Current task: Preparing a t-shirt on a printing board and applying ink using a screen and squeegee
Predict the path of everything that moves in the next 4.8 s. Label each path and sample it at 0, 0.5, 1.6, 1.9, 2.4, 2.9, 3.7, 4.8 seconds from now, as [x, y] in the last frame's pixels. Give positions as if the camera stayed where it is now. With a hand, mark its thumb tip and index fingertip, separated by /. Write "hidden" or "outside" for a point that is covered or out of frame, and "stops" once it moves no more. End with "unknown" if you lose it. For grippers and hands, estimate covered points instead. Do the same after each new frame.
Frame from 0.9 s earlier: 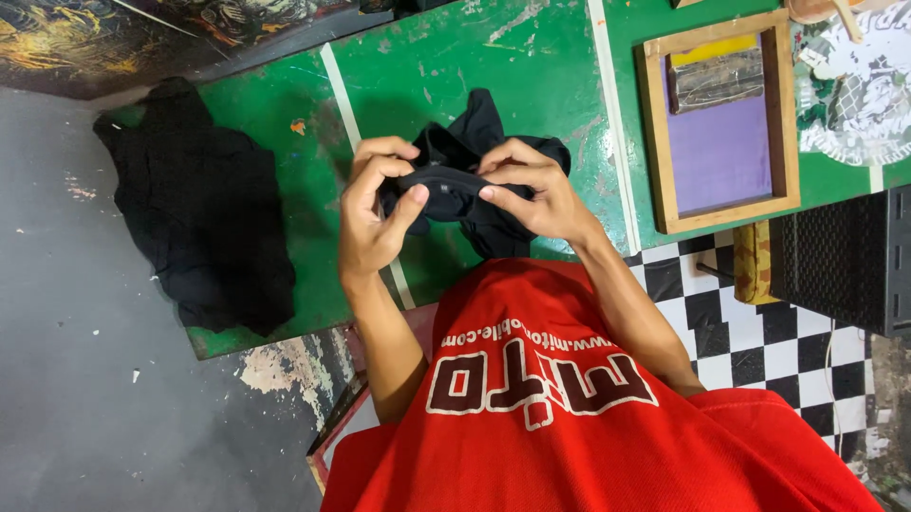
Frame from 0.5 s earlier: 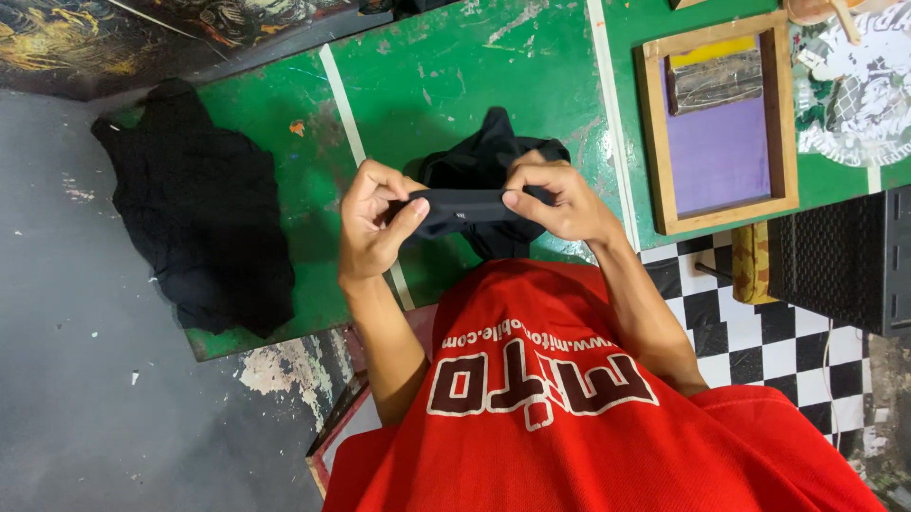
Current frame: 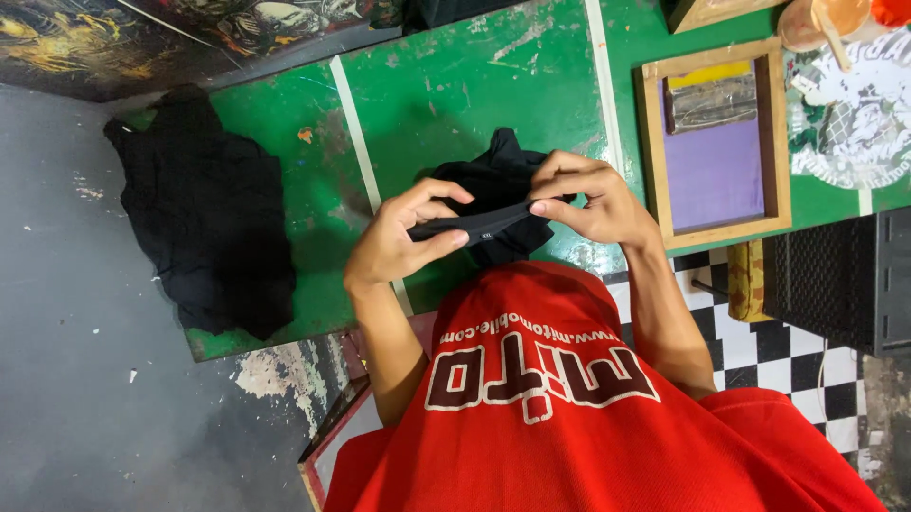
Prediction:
black t-shirt with small white print: [491, 199] [462, 195] [519, 169] [497, 173] [492, 190] [495, 173] [498, 169] [488, 187]
left hand: [462, 236]/[468, 198] [401, 108]/[403, 102] [482, 180]/[483, 180] [427, 160]/[428, 161] [419, 167]/[421, 155] [429, 175]/[418, 158] [435, 181]/[433, 185] [435, 218]/[429, 217]
right hand: [529, 206]/[525, 210] [517, 223]/[540, 226] [558, 138]/[569, 62] [550, 134]/[549, 127] [502, 207]/[474, 212] [551, 158]/[541, 146] [495, 162]/[519, 141] [561, 172]/[555, 193]

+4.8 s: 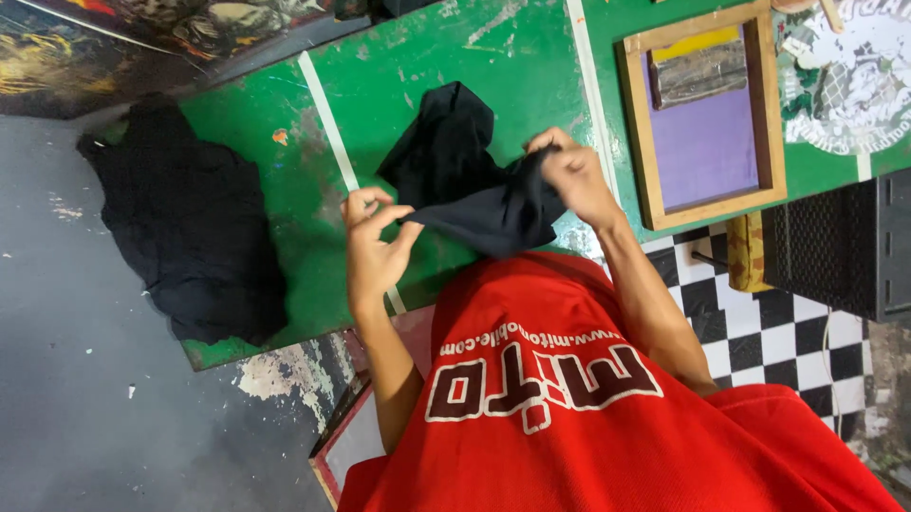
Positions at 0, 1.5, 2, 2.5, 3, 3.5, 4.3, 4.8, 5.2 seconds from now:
black t-shirt with small white print: [470, 182] [478, 180] [478, 176] [479, 170] [473, 170] [482, 175] [474, 168] [485, 168] [482, 169]
left hand: [417, 219]/[411, 217] [409, 213]/[401, 230] [461, 211]/[455, 177] [488, 218]/[490, 200] [475, 203]/[476, 205] [462, 215]/[462, 212] [485, 241]/[505, 231] [476, 193]/[484, 151] [477, 208]/[474, 180]
right hand: [545, 162]/[540, 183] [502, 190]/[506, 176] [488, 206]/[488, 205] [488, 206]/[489, 198] [497, 202]/[491, 196] [540, 152]/[530, 143] [480, 198]/[504, 227] [525, 147]/[501, 167] [499, 159]/[502, 182]

